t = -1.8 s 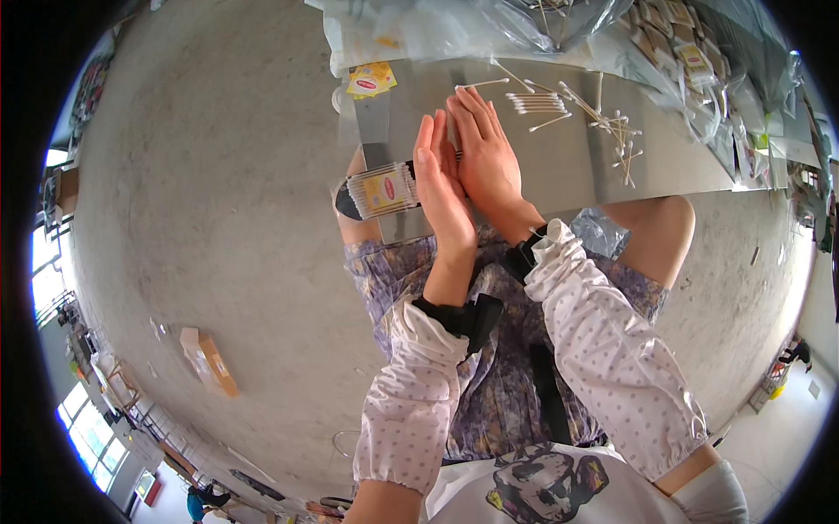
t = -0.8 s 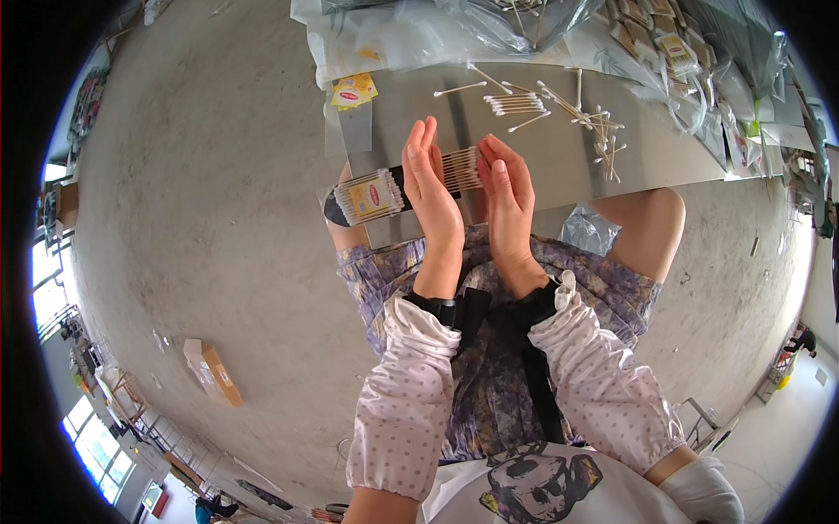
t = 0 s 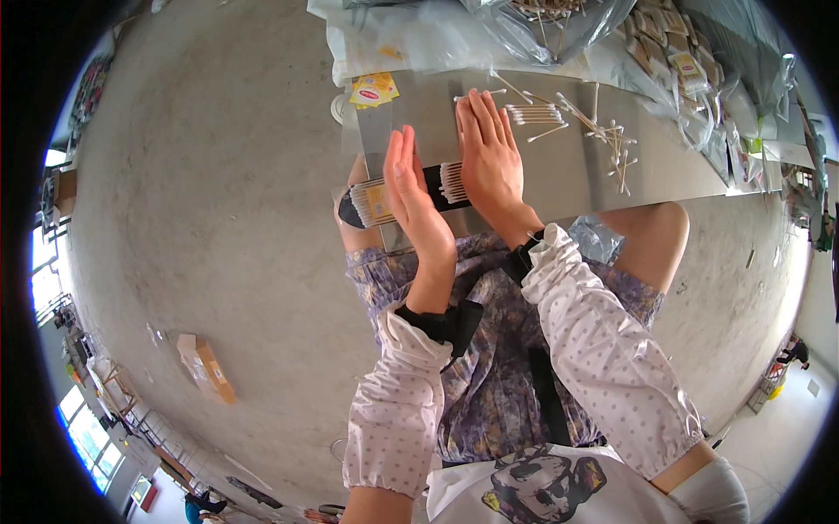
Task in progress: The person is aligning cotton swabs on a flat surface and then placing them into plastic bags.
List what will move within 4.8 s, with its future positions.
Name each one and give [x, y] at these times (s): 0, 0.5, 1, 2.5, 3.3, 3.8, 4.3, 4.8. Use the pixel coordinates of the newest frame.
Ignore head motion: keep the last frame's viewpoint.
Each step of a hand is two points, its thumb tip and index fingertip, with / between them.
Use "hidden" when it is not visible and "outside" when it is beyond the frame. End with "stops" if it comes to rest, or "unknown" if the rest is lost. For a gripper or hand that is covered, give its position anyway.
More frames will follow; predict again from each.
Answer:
clear plastic swab bag with yellow label: [371, 203] [371, 203] [390, 200] [387, 201] [357, 203] stops
small row of wooden cotton swabs: [452, 182] [450, 183] hidden [397, 198] hidden hidden hidden hidden
large bunch of wooden cotton swabs: [535, 115] [535, 115] [535, 115] [535, 115] [525, 116] [539, 185] [523, 165] [535, 164]
left hand: [390, 163]/[394, 132] [360, 176]/[346, 148] [362, 164]/[366, 187] [333, 170]/[361, 196] [425, 159]/[411, 133] [466, 104]/[476, 91] [507, 146]/[510, 141] [546, 117]/[547, 107]

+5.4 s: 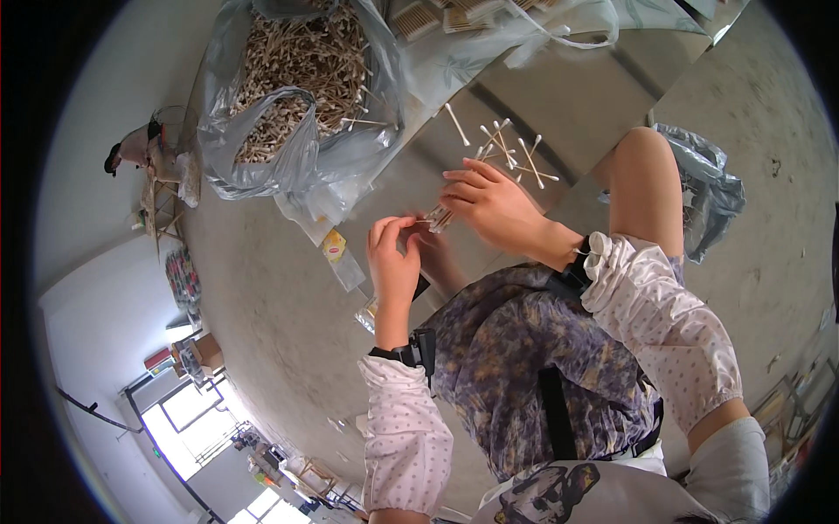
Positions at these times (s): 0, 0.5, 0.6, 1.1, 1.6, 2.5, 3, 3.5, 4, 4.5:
large bunch of wooden cotton swabs: [437, 219] [438, 233] [443, 229] [451, 215] [455, 205] [453, 221] [452, 214] [445, 226] [445, 237] [453, 229]
left hand: [410, 234]/[409, 222] [414, 219]/[412, 213] [431, 216]/[430, 207] [456, 239]/[437, 215] [441, 231]/[437, 219] [458, 232]/[443, 209] [442, 235]/[440, 222] [436, 242]/[433, 229] [435, 253]/[434, 240] [472, 240]/[427, 215]
right hand: [463, 213]/[451, 203] [458, 226]/[447, 221] [458, 219]/[448, 213] [542, 159]/[500, 137] [487, 176]/[476, 172] [474, 206]/[447, 194] [482, 175]/[474, 173] [473, 181]/[465, 177] [481, 181]/[477, 176] [464, 181]/[458, 176]

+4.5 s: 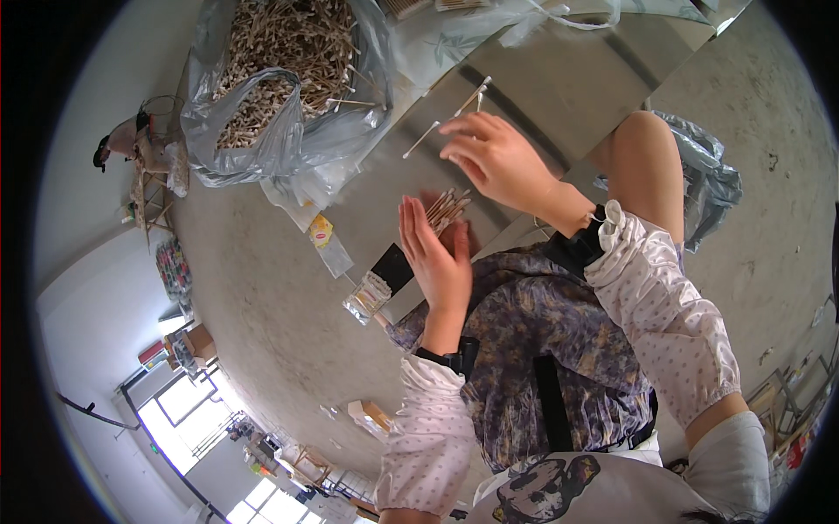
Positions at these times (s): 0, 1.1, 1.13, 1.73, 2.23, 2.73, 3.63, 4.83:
large bunch of wooden cotton swabs: [446, 211] [428, 192] [429, 191] [439, 202] [441, 202] [443, 201] [434, 191] [432, 204]
left hand: [466, 223]/[419, 197] [458, 200]/[396, 171] [457, 198]/[398, 166] [480, 215]/[412, 185] unknown
right hand: [458, 162]/[451, 156] [461, 159]/[454, 152] [461, 159]/[454, 152] [464, 156]/[454, 151] [466, 178]/[460, 176] [470, 169]/[459, 167] [465, 173]/[454, 171] [470, 218]/[452, 183]

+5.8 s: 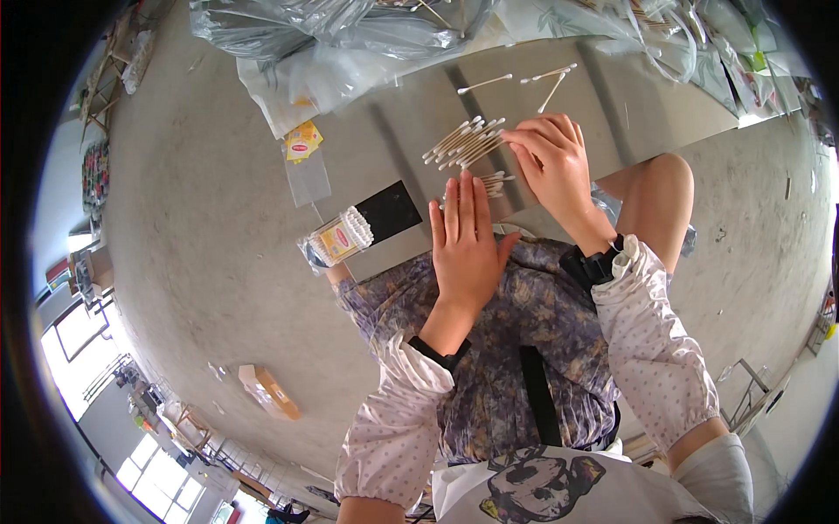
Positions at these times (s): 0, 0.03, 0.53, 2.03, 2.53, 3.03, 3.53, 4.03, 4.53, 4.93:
left hand: [513, 232]/[474, 180] [516, 234]/[475, 181] [532, 227]/[490, 173] [391, 132]/[380, 113] [440, 130]/[410, 100] [384, 166]/[372, 134] [375, 180]/[375, 140] [407, 191]/[397, 150] [385, 158]/[384, 123] [422, 161]/[397, 130]
right hand: [517, 144]/[509, 136] [516, 144]/[507, 137] [532, 135]/[526, 125] [490, 92]/[466, 80] [504, 89]/[490, 77] [534, 108]/[514, 92] [541, 104]/[512, 86] [542, 128]/[512, 104] [530, 103]/[502, 83] [535, 108]/[505, 91]

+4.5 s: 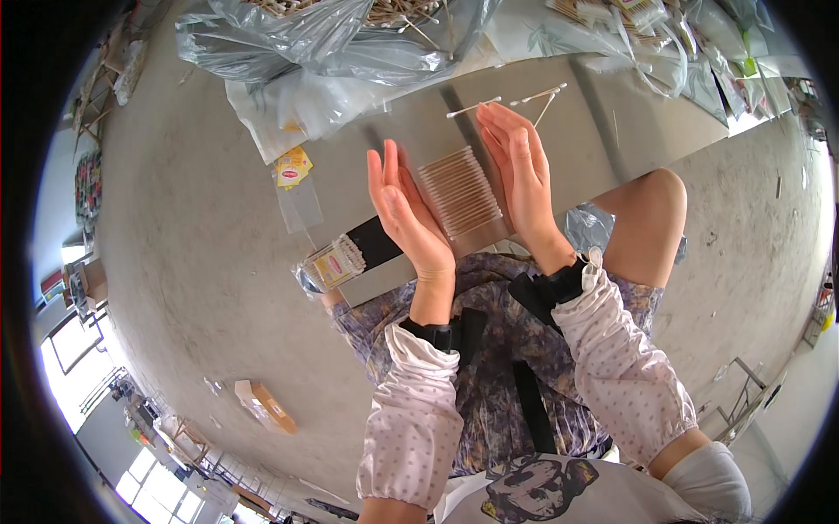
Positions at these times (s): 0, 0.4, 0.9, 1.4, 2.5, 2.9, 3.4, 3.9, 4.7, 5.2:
large bunch of wooden cotton swabs: [460, 193] [464, 195] [472, 190] [454, 188] [463, 184] [482, 161] [475, 175] [472, 179] [469, 178] [485, 177]
left hand: [374, 189]/[372, 149] [411, 191]/[386, 156] [511, 219]/[444, 154] [481, 210]/[430, 151] [484, 203]/[445, 153] [516, 180]/[464, 125] [504, 192]/[457, 141] [503, 190]/[457, 145] [498, 186]/[455, 143] [521, 209]/[469, 146]
right hand: [518, 128]/[490, 106] [523, 133]/[493, 114] [539, 150]/[526, 138] [503, 156]/[499, 152] [518, 183]/[518, 176] outside/[421, 518] outside outside outside outside

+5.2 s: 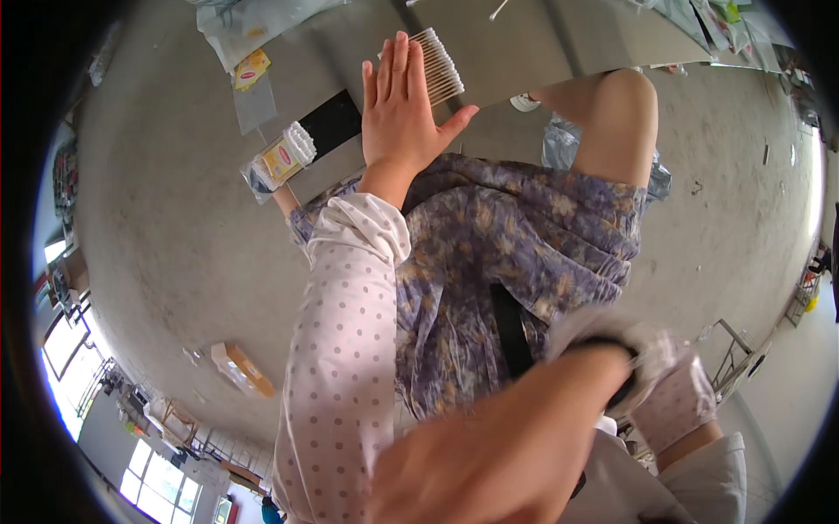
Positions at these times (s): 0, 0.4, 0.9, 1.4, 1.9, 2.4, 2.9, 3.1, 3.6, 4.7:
large bunch of wooden cotton swabs: [434, 68] [422, 73] [419, 77] [415, 81] [410, 84] [405, 81] [407, 71] [405, 73] [407, 69] [413, 72]
left hand: [475, 105]/[417, 40] [465, 115]/[401, 48] unknown
right hand: [500, 501]/[467, 479] [498, 59]/[479, 55] [462, 78]/[456, 92] [459, 84]/[456, 97] [457, 86]/[444, 78] [437, 112]/[425, 45] [447, 48]/[452, 18] [449, 29]/[440, 14] [459, 14]/[432, 3] [469, 78]/[457, 84]

